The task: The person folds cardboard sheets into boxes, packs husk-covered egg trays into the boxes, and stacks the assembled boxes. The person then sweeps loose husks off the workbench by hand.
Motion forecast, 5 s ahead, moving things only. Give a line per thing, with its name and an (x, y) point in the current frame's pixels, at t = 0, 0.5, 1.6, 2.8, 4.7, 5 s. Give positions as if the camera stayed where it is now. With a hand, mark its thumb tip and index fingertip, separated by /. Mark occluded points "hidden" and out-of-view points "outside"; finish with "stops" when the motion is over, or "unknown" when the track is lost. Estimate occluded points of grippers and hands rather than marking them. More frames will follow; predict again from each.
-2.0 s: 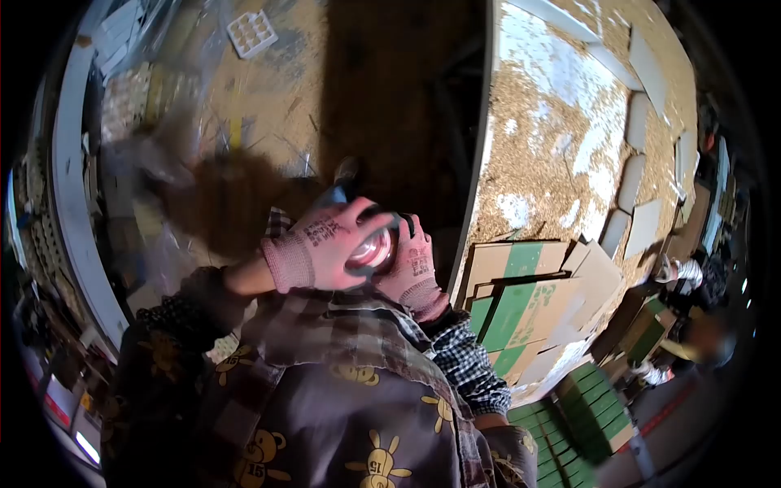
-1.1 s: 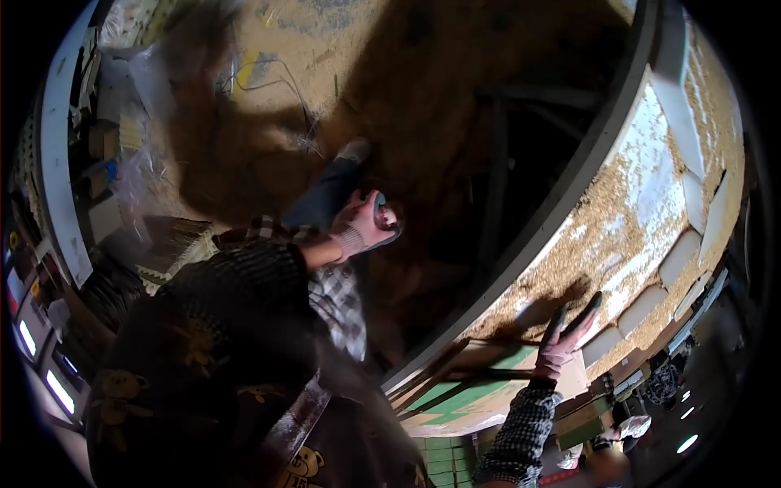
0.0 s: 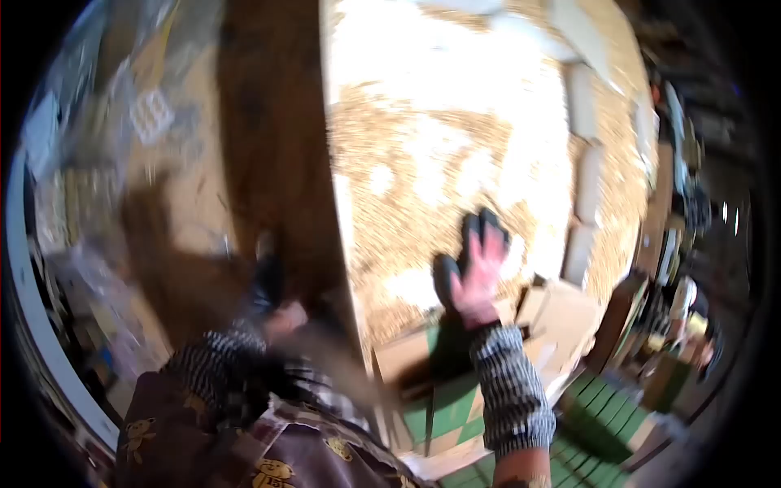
green and brown cardboard box: (470, 396) (470, 396) (501, 424) (526, 476) (554, 431) (520, 395)
green and brown cardboard box: hidden hidden (479, 401) (476, 361) hidden (442, 277)
left hand: (317, 309)/(310, 306) (436, 430)/(463, 409) (469, 408)/(490, 386) (387, 373)/(423, 370) (598, 426)/(620, 395) outside
right hand: (445, 260)/(472, 220) (455, 406)/(450, 383) (478, 461)/(494, 457) outside (492, 474)/(534, 458) (509, 470)/(522, 456)

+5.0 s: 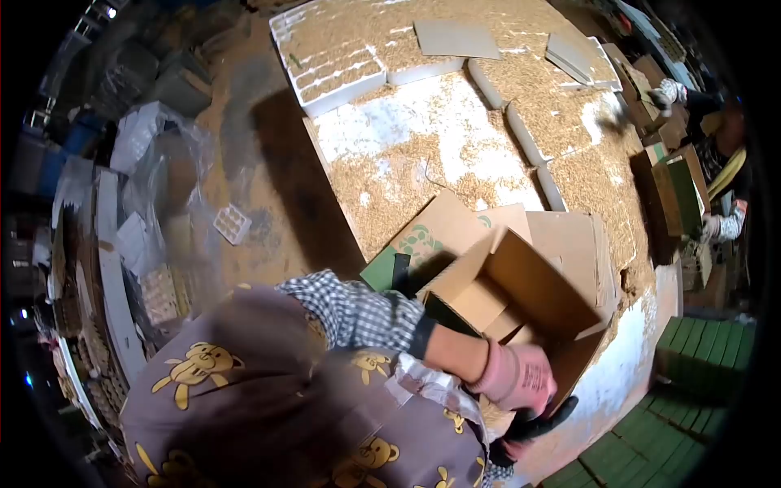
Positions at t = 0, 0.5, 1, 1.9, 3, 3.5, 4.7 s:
green and brown cardboard box: (512, 311) (491, 301) (507, 317) (535, 348) (572, 376) (602, 397) (573, 433)
white husk-covered egg tray: (338, 76) (338, 76) (350, 93) (418, 153) (510, 330) stops
plain cardboard divider sheet: (564, 250) (564, 250) (564, 250) (564, 250) (564, 250) (580, 270) (513, 291)
left hand: (515, 406)/(522, 408) (400, 207)/(390, 177) (362, 125)/(370, 108) (363, 120)/(376, 110) (582, 261)/(601, 245) (569, 241)/(599, 234) (533, 373)/(552, 348)
right hand: (542, 404)/(559, 391) (525, 381)/(539, 362) (537, 398)/(548, 381) (541, 386)/(563, 367) (534, 376)/(556, 364) (541, 379)/(551, 369) (561, 382)/(579, 374)

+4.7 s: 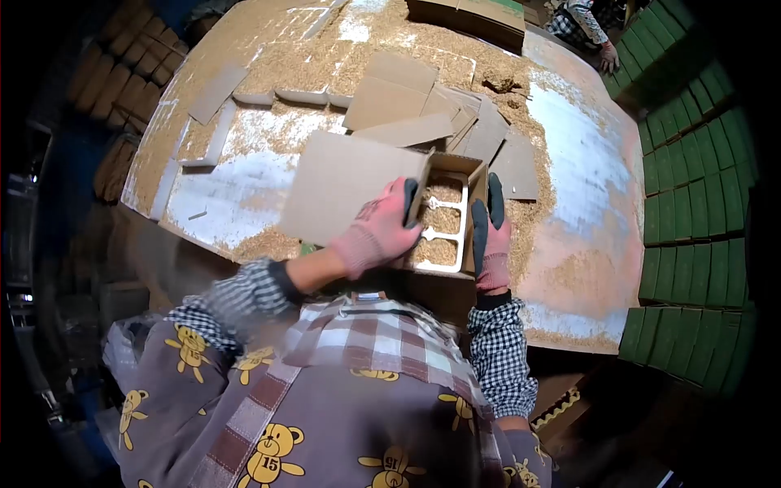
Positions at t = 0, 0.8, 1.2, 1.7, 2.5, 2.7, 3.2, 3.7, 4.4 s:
green and brown cardboard box: (433, 220) (399, 214) (476, 212) (598, 250) (593, 282) stops
green and brown cardboard box: (346, 220) (346, 220) (346, 220) (346, 220) (411, 242) (420, 227) (415, 214) (392, 212) (393, 215)
plain cardboard divider sheet: (354, 189) (390, 223) (467, 223) (608, 265) (603, 292) stops
left hand: (418, 222)/(410, 187) (326, 194)/(322, 178) (390, 206)/(402, 203) (598, 231)/(574, 217) (398, 277)/(406, 240) (339, 178)/(362, 144) (354, 205)/(373, 186) (323, 170)/(339, 163) (248, 120)/(248, 101)
right hand: (477, 202)/(494, 179) (451, 230)/(467, 209) (553, 254)/(550, 231) (531, 230)/(542, 215) (481, 262)/(498, 249) (516, 233)/(528, 215) (468, 171)/(501, 139) (378, 271)/(397, 205) (422, 234)/(454, 216)

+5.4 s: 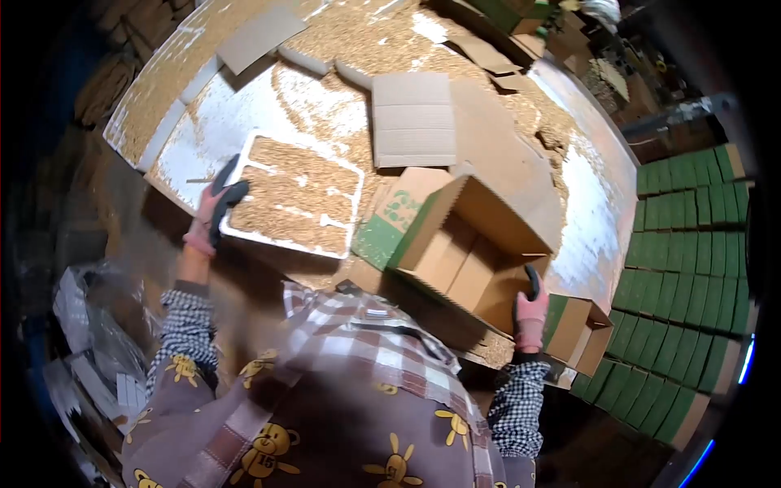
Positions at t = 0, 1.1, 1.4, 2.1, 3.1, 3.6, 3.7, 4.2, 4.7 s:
green and brown cardboard box: (473, 256) (475, 249) (479, 305) (462, 244) (569, 315) (593, 328) stops
green and brown cardboard box: (393, 217) (393, 217) (393, 217) (393, 217) (393, 217) (487, 276) (486, 265) (477, 267) (458, 255)
white husk-covered egg tray: (297, 195) (463, 250) hidden hidden hidden hidden hidden hidden hidden
plain cardboard divider sheet: (412, 120) (414, 120) (506, 232) (475, 257) (580, 327) (604, 344) (604, 344) (604, 344) hidden
left hand: (240, 187)/(241, 164) (388, 131)/(370, 120) (470, 275)/(483, 271) (413, 219)/(413, 196) (577, 312)/(574, 300) (474, 244)/(506, 213) (469, 261)/(501, 239) (454, 274)/(477, 268) (430, 227)/(431, 208)
right hand: (522, 293)/(530, 266) (516, 284)/(527, 257) (531, 279)/(543, 259) (480, 270)/(503, 255) (564, 366)/(566, 360) (532, 334)/(539, 323) (555, 326)/(568, 316) (554, 269)/(598, 261) (458, 331)/(506, 284)

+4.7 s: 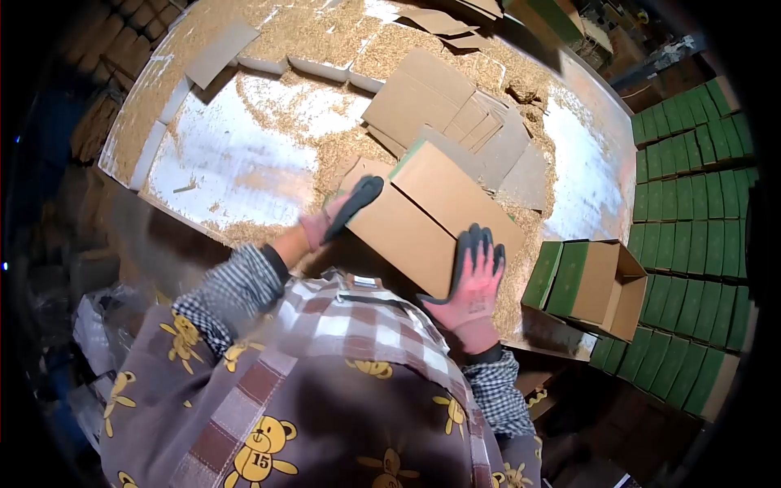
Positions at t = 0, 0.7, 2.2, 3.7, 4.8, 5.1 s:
green and brown cardboard box: (427, 220) (390, 189) (419, 208) (445, 209) (474, 218) (609, 263)
white husk-covered egg tray: (195, 59) (195, 59) (279, 159) (435, 209) hidden hidden
plain cardboard divider sheet: (417, 98) (417, 98) (417, 98) (430, 92) (485, 218) (617, 261)
left hand: (377, 189)/(383, 172) (429, 280)/(439, 281) (260, 158)/(253, 140) (388, 96)/(379, 79) (407, 186)/(413, 178) (562, 236)/(555, 209)
right hand: (423, 296)/(467, 237) (480, 251)/(496, 225) (488, 247)/(495, 216) (503, 239)/(513, 219) (533, 257)/(546, 231) (629, 352)/(631, 339)

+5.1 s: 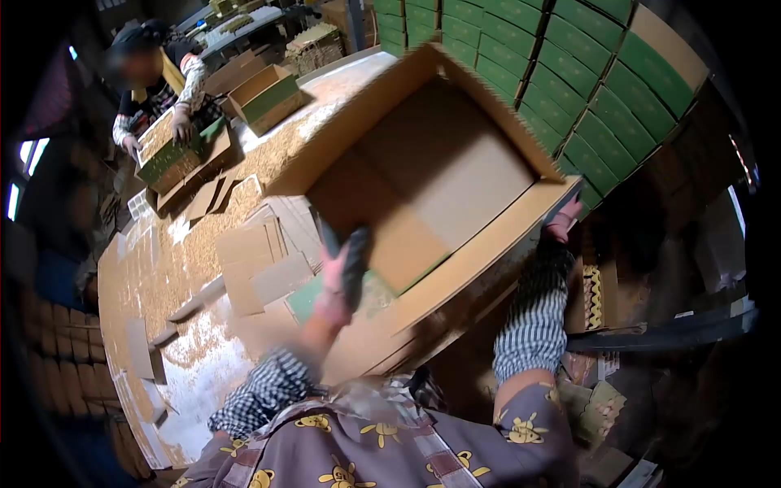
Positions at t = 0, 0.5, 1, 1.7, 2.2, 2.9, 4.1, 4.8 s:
green and brown cardboard box: (421, 189) (469, 180) stops
green and brown cardboard box: (311, 311) (311, 311) (286, 375) (266, 344) (245, 329) (309, 344) (309, 327) (296, 339)
white husk-covered egg tray: (169, 302) (169, 302) (169, 302) (169, 302) (169, 302) (166, 312) (209, 391) (296, 333)
plain cardboard divider sheet: (445, 165) (507, 172) hidden hidden hidden hidden hidden hidden
left hand: (350, 243)/(337, 229) (308, 334)/(275, 317) (262, 413)/(265, 383) (244, 363)/(229, 340) (208, 349)/(199, 325) (170, 337)/(154, 326) (174, 422)/(171, 407) (254, 361)/(245, 353)
right hand: (568, 183)/(557, 173) (447, 317)/(454, 297) (342, 306)/(344, 273) (266, 322)/(251, 285) (350, 353)/(347, 332) (354, 321)/(344, 290) (341, 288)/(330, 271) (333, 306)/(333, 271)

